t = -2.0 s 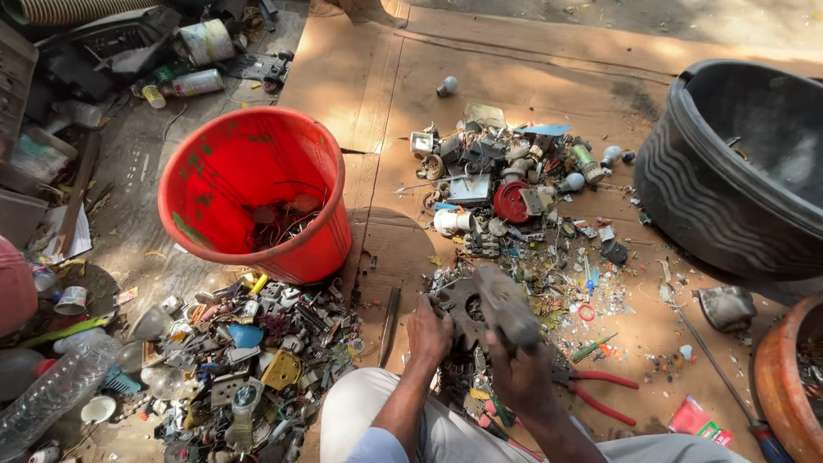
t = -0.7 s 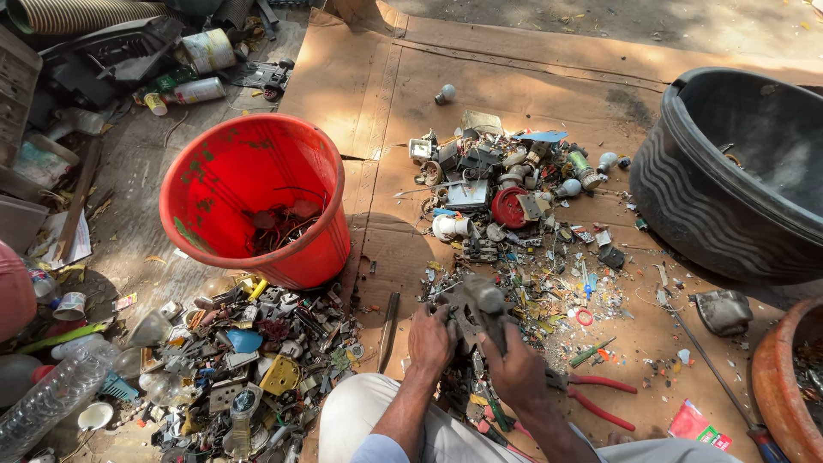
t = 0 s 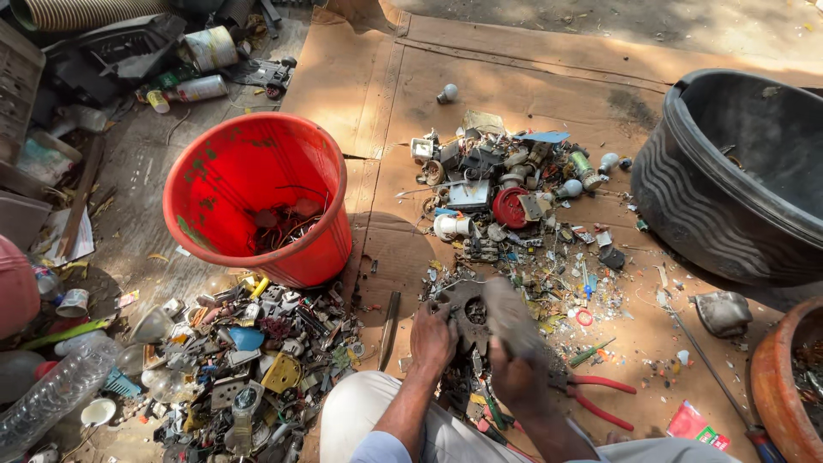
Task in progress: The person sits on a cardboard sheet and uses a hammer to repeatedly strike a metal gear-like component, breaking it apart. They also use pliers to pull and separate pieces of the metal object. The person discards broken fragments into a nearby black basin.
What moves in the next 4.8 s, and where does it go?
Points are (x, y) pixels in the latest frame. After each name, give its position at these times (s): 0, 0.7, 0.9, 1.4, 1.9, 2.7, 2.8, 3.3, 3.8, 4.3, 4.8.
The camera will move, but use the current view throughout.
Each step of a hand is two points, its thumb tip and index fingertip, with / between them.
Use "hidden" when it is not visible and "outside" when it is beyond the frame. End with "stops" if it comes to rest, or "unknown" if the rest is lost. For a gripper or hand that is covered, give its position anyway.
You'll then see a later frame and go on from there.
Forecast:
metal hammer: (512, 334) (486, 325) (499, 320) (494, 324) (474, 330) (483, 331) (478, 327) (479, 333) (495, 351) stops
small dark metal component: (440, 307) (442, 307) (442, 307) (440, 310) (436, 308) (436, 310) (434, 312) (436, 317) (434, 310) (486, 362) (488, 379)
left hand: (454, 320)/(449, 303) (451, 320)/(448, 300) (452, 316)/(442, 300) (440, 313)/(441, 304) (438, 313)/(439, 305) (438, 315)/(440, 306) (438, 316)/(438, 308) (439, 317)/(439, 309) (441, 314)/(445, 303) (480, 356)/(484, 348) (478, 370)/(482, 367)
right hand: (491, 340)/(499, 330) (480, 339)/(495, 338) (488, 331)/(496, 334) (482, 335)/(490, 345) (469, 343)/(484, 346) (475, 347)/(489, 337) (476, 344)/(491, 342) (475, 344)/(490, 341) (482, 349)/(485, 362) (500, 367)/(496, 358) (496, 384)/(494, 373)

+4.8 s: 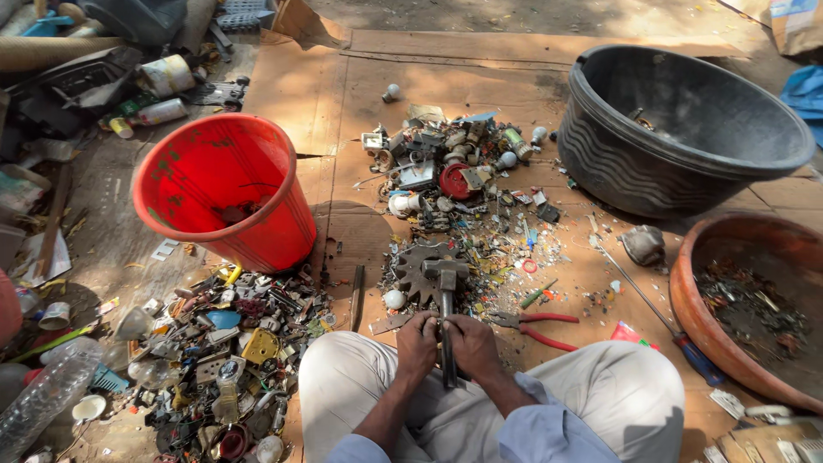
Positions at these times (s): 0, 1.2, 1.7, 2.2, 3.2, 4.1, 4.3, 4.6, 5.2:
red-handled pliers: (531, 324) (478, 309) (439, 326) (438, 326) (430, 331) (434, 326) (431, 326) (436, 327) (435, 319)
small dark metal component: (441, 324) (400, 299) (414, 294) (407, 290) (408, 304) (404, 295) stops
left hand: (432, 318)/(437, 317) (395, 297)/(401, 291) (400, 286)/(406, 280) (398, 289)/(403, 282) (390, 295)/(408, 291) (401, 288)/(416, 293) (402, 285)/(413, 301) (409, 285)/(415, 307) (400, 284)/(414, 298)
right hand: (447, 326)/(446, 318) (483, 333)/(473, 302) (446, 359)/(443, 340) (445, 358)/(448, 351) (440, 363)/(443, 350) (442, 357)/(441, 334) (444, 362)/(442, 346) (447, 359)/(442, 333) (445, 352)/(441, 333)

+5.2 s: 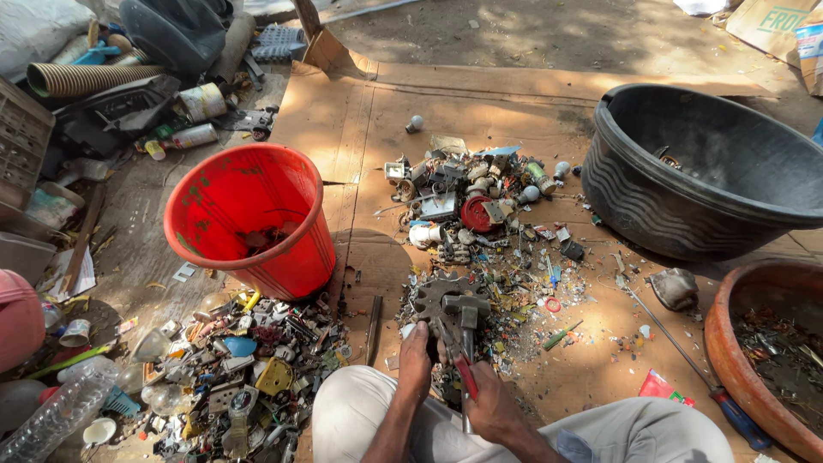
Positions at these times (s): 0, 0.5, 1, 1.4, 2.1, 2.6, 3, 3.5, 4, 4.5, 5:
metal hammer: (468, 342) (468, 342) (471, 343) (469, 325) (456, 323) (489, 316) (473, 313) (472, 329) (477, 344) stops
red-handled pliers: (460, 363) (515, 340) (506, 340) stops
small dark metal component: (431, 328) (421, 312) (419, 317) (419, 315) (421, 316) (420, 310) (421, 312) (420, 311) (400, 314) (404, 312) (420, 312)
left hand: (424, 322)/(438, 337) (424, 309)/(420, 317) (428, 316)/(420, 317) (422, 324)/(420, 313) (429, 316)/(424, 313) (429, 315)/(425, 314) (429, 316)/(424, 315) (425, 312)/(421, 311) (411, 308)/(409, 309) (412, 304)/(410, 306) (429, 309)/(426, 306)
right hand: (469, 397)/(465, 376) (510, 359)/(517, 355) (467, 348)/(465, 354) (461, 347)/(474, 328) (461, 346)/(475, 319) (468, 336)/(483, 314) (465, 338)/(479, 310) (467, 343)/(466, 340) (447, 321)/(447, 311) (435, 308)/(436, 299) (618, 300)/(617, 290)

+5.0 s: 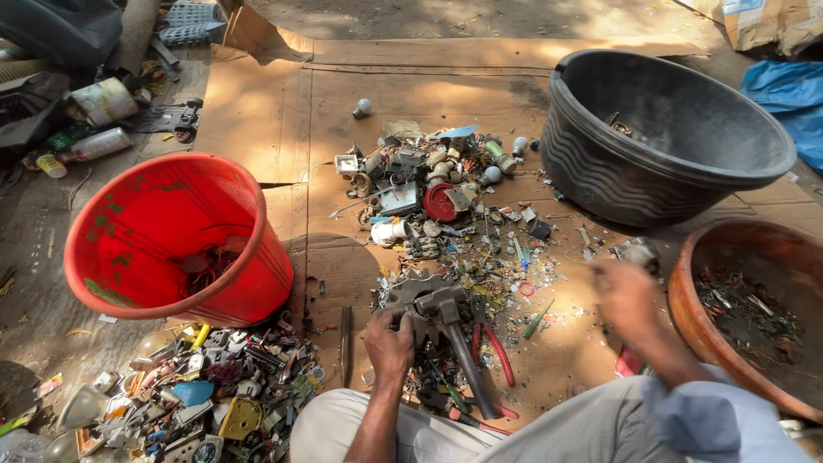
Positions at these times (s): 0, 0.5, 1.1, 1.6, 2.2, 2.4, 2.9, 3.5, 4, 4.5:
metal hammer: (459, 342) (459, 342) (454, 321) (442, 332) (447, 324) (435, 327) (458, 333) (458, 334) (437, 326) (434, 325)
left hand: (405, 314)/(402, 311) (410, 320)/(404, 320) (406, 320)/(402, 323) (406, 325)/(402, 329) (409, 325)/(404, 318) (410, 326)/(404, 320) (420, 327)/(401, 312) (403, 320)/(402, 316) stops
right hand: (597, 281)/(595, 271) (531, 321)/(534, 306) (454, 349)/(462, 319) (448, 357)/(454, 323) (452, 353)/(459, 319) (450, 352)/(454, 318) (451, 352)/(454, 328) (450, 352)/(454, 325) (449, 356)/(453, 322) (444, 355)/(448, 322)

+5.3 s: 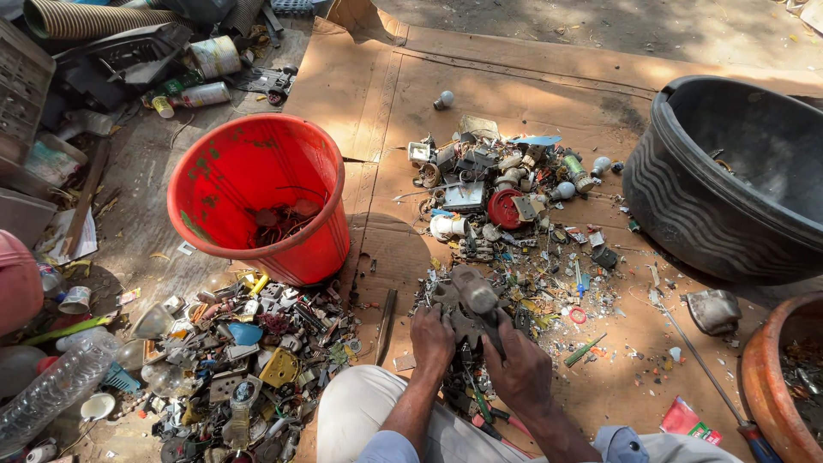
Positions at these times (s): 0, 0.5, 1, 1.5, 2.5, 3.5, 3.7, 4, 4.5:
metal hammer: (486, 319) (507, 330) (503, 334) hidden hidden (497, 333) stops
small dark metal component: (437, 310) (426, 304) (440, 298) (527, 308) hidden hidden hidden hidden hidden
left hand: (445, 316)/(439, 305) (438, 311)/(436, 305) (450, 303)/(450, 298) (509, 287)/(533, 293) (606, 298)/(606, 307) (469, 313)/(482, 314) (435, 295)/(439, 295) (439, 294)/(439, 293) (448, 298)/(444, 298)
right hand: (485, 342)/(497, 317) (499, 339)/(498, 343) (492, 342)/(503, 345) (502, 334)/(513, 331) (518, 345)/(518, 339) (590, 345)/(587, 338) (784, 351)/(792, 344) outside (500, 418)/(502, 410)

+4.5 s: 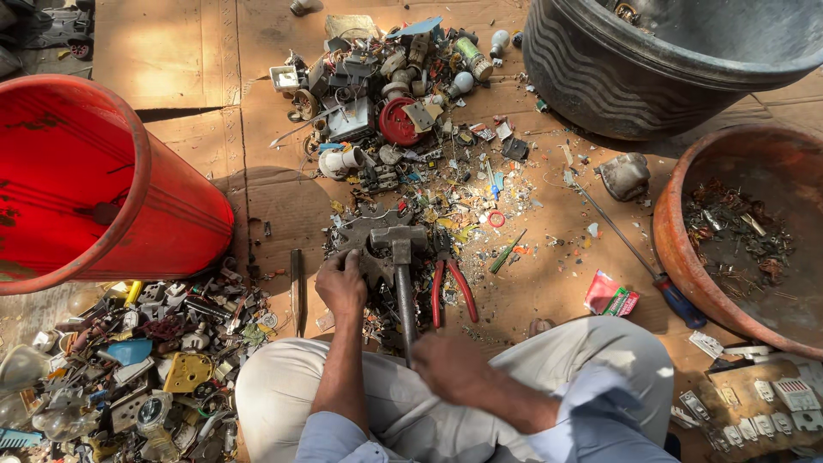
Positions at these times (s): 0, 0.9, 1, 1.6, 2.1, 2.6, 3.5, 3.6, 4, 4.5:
red-handled pliers: (447, 274) (447, 274) (447, 274) (447, 274) (447, 274) (461, 280) (445, 292) stops
thin piece of wire: hidden hidden hidden hidden hidden (517, 230) (463, 217) (460, 211) (449, 254) (419, 283)
left hand: (348, 249)/(346, 249) (298, 260)/(282, 262) (277, 270)/(243, 270) (384, 248)/(392, 263) (373, 242)/(391, 256) (373, 242)/(392, 256) (372, 242)/(390, 256) (373, 241)/(391, 255) (386, 254)/(397, 256) (365, 253)/(366, 251)
right hand: (417, 364)/(420, 353) (413, 371)/(414, 358) (414, 369)/(415, 355) (513, 223)/(514, 228) (465, 237)/(444, 218) (477, 264)/(459, 260) (463, 207)/(459, 213) (466, 205)/(460, 212) (451, 241)/(443, 252) (420, 278)/(416, 278)

